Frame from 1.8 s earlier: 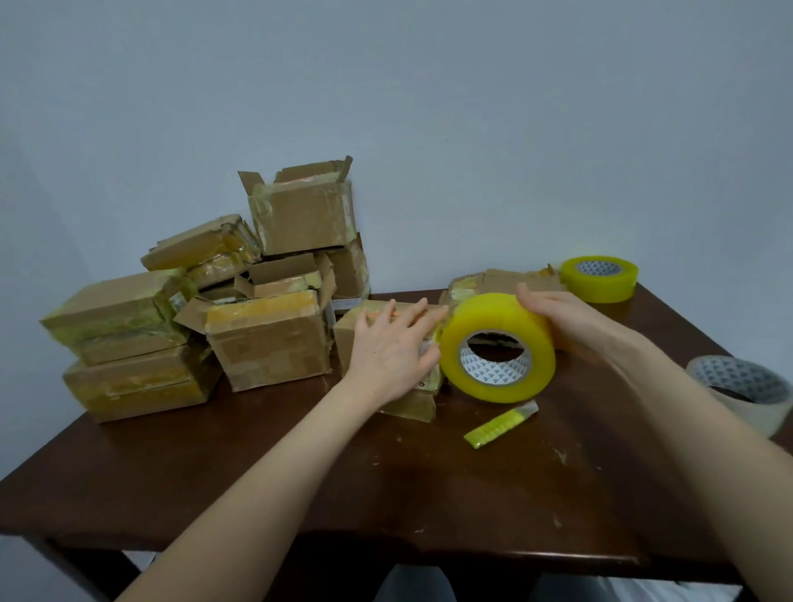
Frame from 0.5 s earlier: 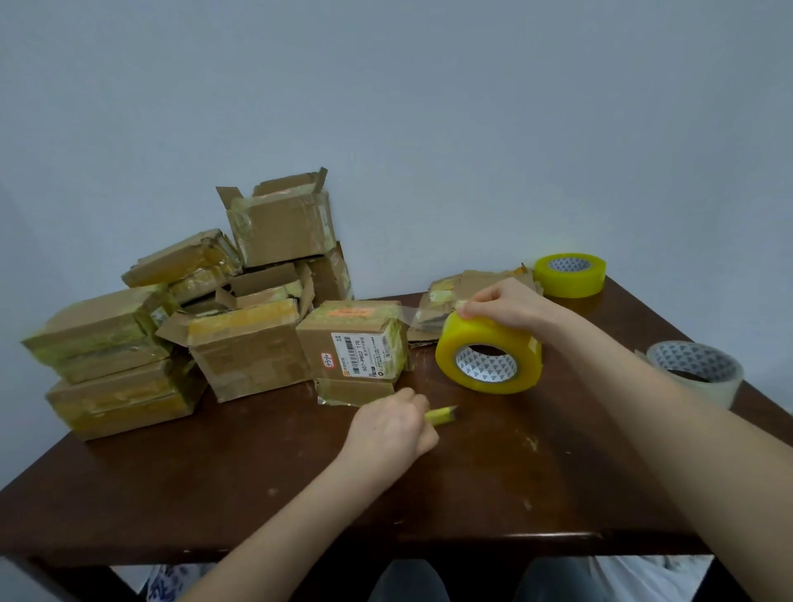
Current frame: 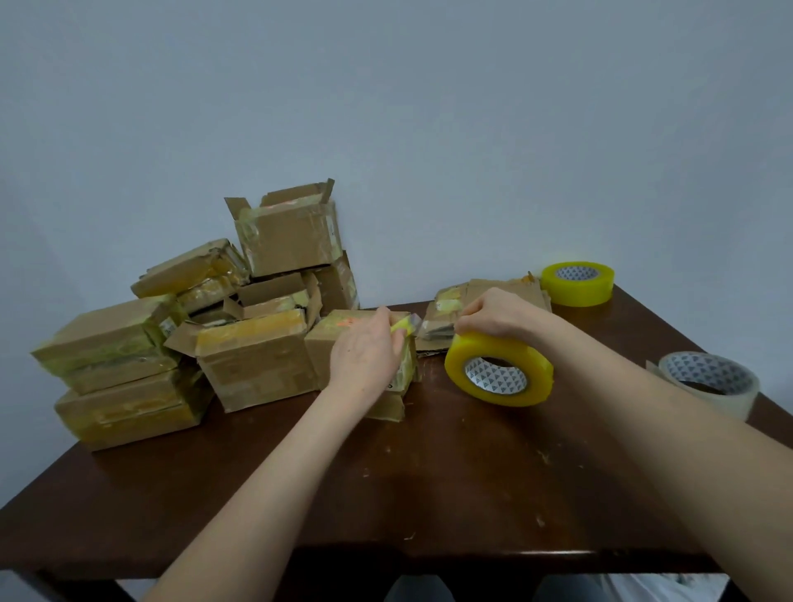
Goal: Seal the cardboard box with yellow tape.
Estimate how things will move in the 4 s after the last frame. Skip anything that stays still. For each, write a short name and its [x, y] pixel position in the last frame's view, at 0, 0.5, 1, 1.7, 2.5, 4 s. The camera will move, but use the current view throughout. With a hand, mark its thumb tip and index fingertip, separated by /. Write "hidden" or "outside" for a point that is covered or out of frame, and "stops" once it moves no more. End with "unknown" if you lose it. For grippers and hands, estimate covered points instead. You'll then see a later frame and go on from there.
yellow tape roll: [498, 367] [493, 371] [495, 370] [503, 356] [589, 378] [581, 372]
yellow utility blade: [401, 326] [410, 330] [413, 338] [417, 349] [425, 419] [425, 419]
small taped cardboard box: [353, 360] [363, 340] [376, 331] [364, 346] stops
left hand: [402, 319]/[390, 321] [405, 324]/[400, 321] [413, 318]/[416, 316] [416, 344]/[407, 340] [556, 329]/[570, 319] [543, 312]/[546, 324]
right hand: [454, 325]/[459, 329] [445, 325]/[455, 322] [446, 326]/[447, 330] [470, 305]/[468, 304] [558, 328]/[557, 329] [560, 312]/[562, 314]

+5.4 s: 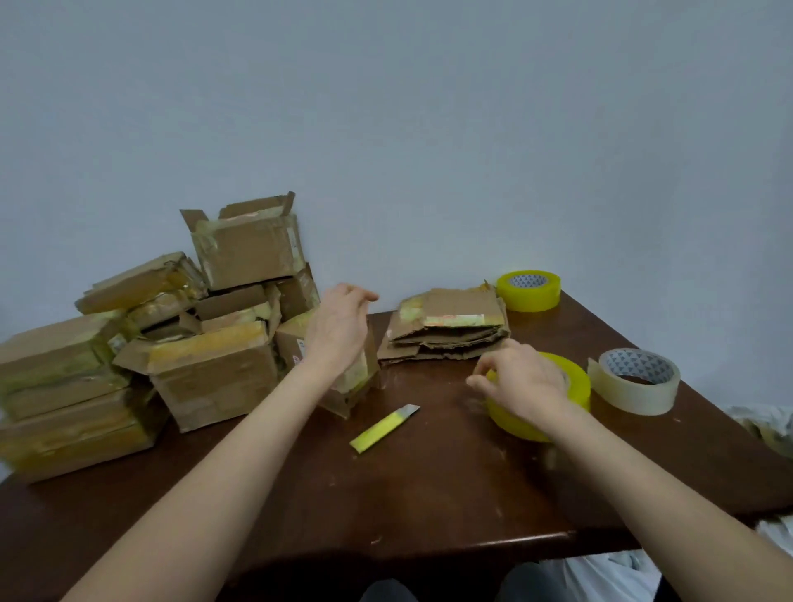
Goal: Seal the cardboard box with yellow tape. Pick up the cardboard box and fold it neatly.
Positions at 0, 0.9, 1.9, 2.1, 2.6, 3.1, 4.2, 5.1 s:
yellow utility blade: [384, 428] [384, 428] [384, 428] [384, 428] [385, 427] [256, 438] stops
small taped cardboard box: [330, 362] [345, 280] [218, 285] stops
foldable cardboard box with white label: [446, 310] [446, 310] [438, 308] [450, 301] [407, 268] [365, 355] [362, 373] [352, 361]
left hand: [363, 296]/[374, 294] [327, 237]/[309, 226] [394, 306]/[378, 300] [413, 303]/[401, 312] [407, 421]/[399, 399] [285, 335]/[253, 314] [333, 342]/[323, 329] [316, 317]/[309, 309]
right hand: [465, 373]/[470, 371] [351, 278]/[365, 284] [460, 293]/[477, 283] [471, 301]/[485, 311] [437, 284]/[446, 278] [422, 369]/[425, 342] [387, 385]/[410, 315] [410, 288]/[395, 304]

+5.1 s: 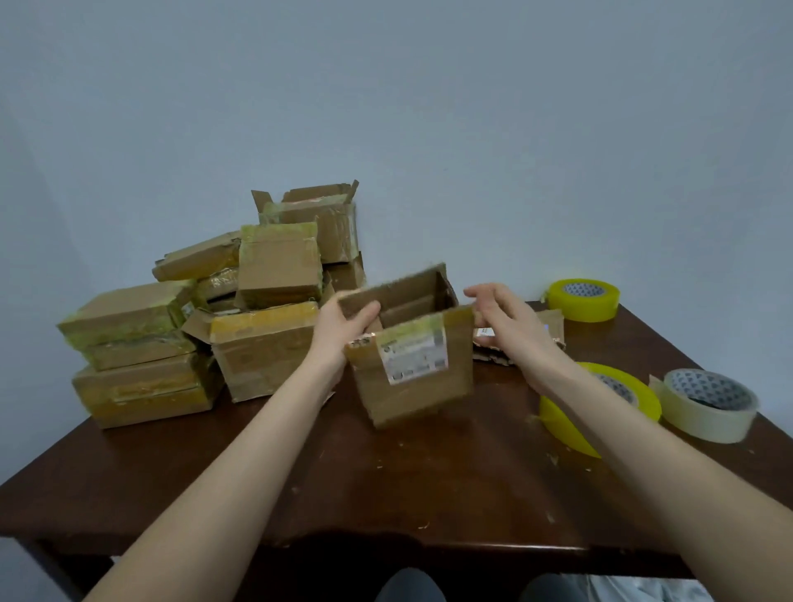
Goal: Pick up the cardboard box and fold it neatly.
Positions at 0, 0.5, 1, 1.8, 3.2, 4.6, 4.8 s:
yellow tape roll: [602, 407] [602, 407] [602, 407] [598, 406] [427, 309] [476, 311] [517, 313]
foldable cardboard box with white label: [409, 350] [413, 387] [412, 397] [435, 389] [433, 393] [449, 398] [448, 395]
left hand: [378, 303]/[370, 295] [409, 345]/[400, 323] [409, 361]/[419, 354] [445, 380]/[434, 341] [359, 325]/[365, 333] [428, 366]/[407, 327] [431, 366]/[413, 325]
right hand: [480, 282]/[460, 298] [426, 331]/[436, 327] [434, 400]/[430, 338] [556, 418]/[565, 389] [412, 282]/[423, 273] [463, 274]/[474, 272] [492, 274]/[502, 273]

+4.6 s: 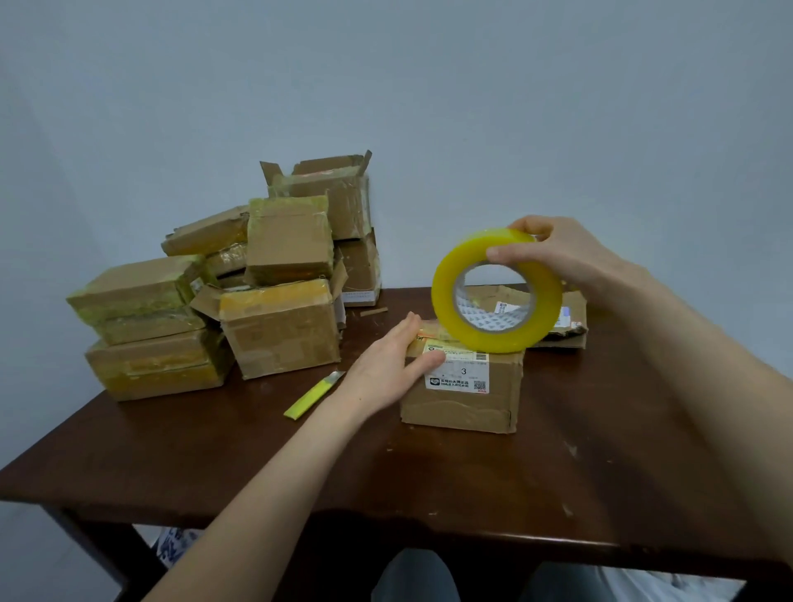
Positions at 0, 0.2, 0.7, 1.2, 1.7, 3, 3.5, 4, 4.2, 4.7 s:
yellow tape roll: [496, 292] [541, 295] [521, 296] [580, 315] [591, 338] [583, 379] [577, 382] [564, 383] [561, 384] [572, 383]
yellow utility blade: [312, 395] [312, 395] [312, 395] [312, 395] [312, 395] [312, 395] [312, 395] [312, 395] [322, 388] [433, 305]
foldable cardboard box with white label: [462, 382] [463, 379] [466, 384] [461, 377] [463, 375] [427, 361] stops
left hand: [442, 349]/[420, 308] [445, 349]/[426, 306] [487, 367]/[464, 318] [470, 362]/[462, 312] [474, 362]/[465, 319] [471, 352]/[478, 316] [468, 349]/[479, 318] [355, 344]/[352, 328] [321, 391]/[310, 382] [421, 309]/[423, 299]
right hand: [482, 252]/[494, 250] [514, 252]/[525, 251] [540, 279]/[541, 261] [592, 284]/[581, 267] [615, 314]/[585, 291] [561, 324]/[555, 331] [544, 327]/[537, 326] [520, 322]/[525, 330] [516, 324]/[517, 334] [517, 328]/[526, 329]

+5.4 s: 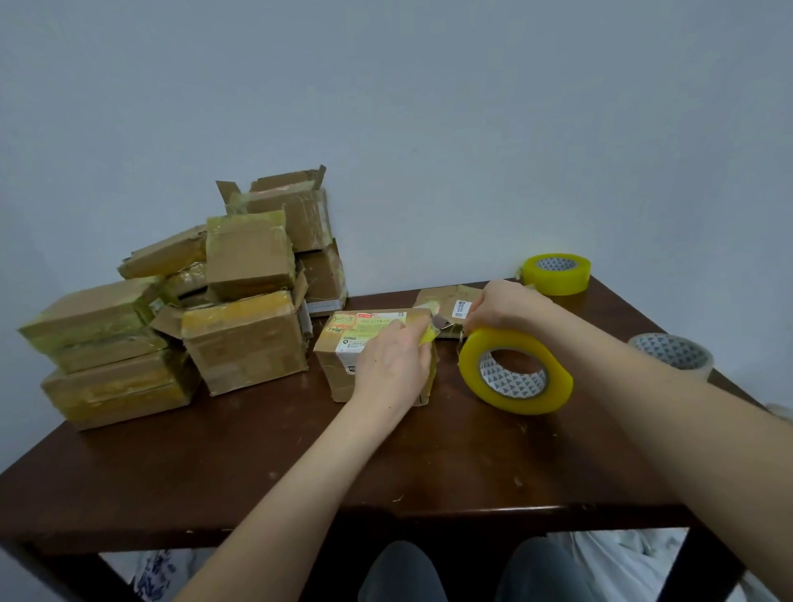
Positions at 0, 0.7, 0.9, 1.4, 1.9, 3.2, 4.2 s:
yellow tape roll: [514, 369] [516, 369] [519, 367] [530, 346] [533, 341] [522, 339] [530, 341]
yellow utility blade: [430, 333] hidden hidden hidden [441, 394] stops
left hand: [428, 331]/[430, 301] [417, 353]/[425, 345] [435, 352]/[435, 335] [451, 384]/[447, 349] [527, 293]/[524, 287] [495, 286]/[501, 299] [481, 287]/[477, 290]
right hand: [457, 336]/[469, 321] [467, 328]/[482, 319] [477, 314]/[481, 321] [512, 283]/[511, 285] [527, 277]/[516, 289] [506, 335]/[518, 300] [505, 338]/[529, 306]

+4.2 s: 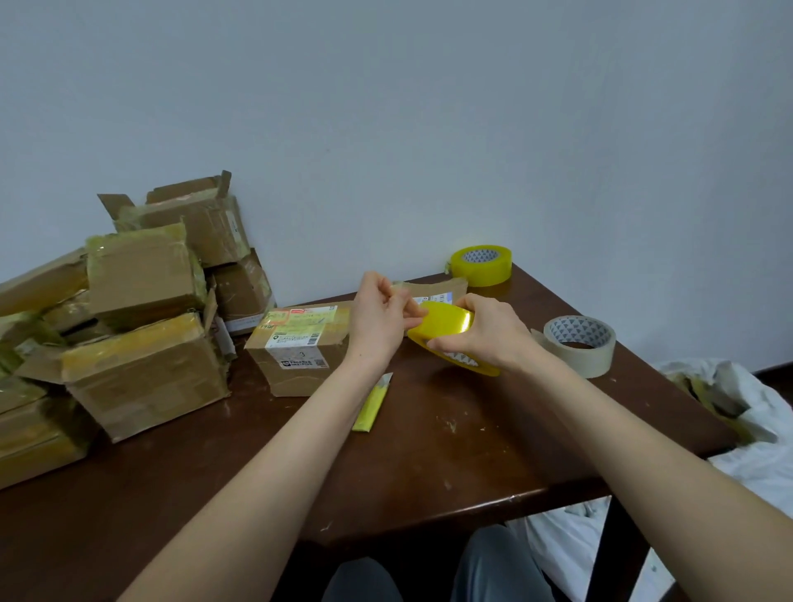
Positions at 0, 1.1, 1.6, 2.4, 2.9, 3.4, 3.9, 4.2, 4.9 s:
yellow tape roll: [451, 339] [443, 322] [462, 347] [445, 338] [402, 303] [400, 330] [403, 331] [404, 336] [434, 351]
left hand: [397, 289]/[392, 294] [377, 278]/[379, 289] [337, 284]/[336, 282] [313, 273]/[316, 275] [237, 296]/[243, 303] [261, 325]/[274, 360] [237, 305]/[236, 296] [292, 316]/[270, 322] [363, 352]/[359, 298]
right hand: [426, 339]/[450, 303] [456, 274]/[444, 271] [421, 314]/[434, 310] [451, 344]/[456, 302] [373, 286]/[372, 253] [371, 321]/[373, 288] [374, 324]/[377, 289] [375, 322]/[380, 290] [391, 303]/[400, 306]

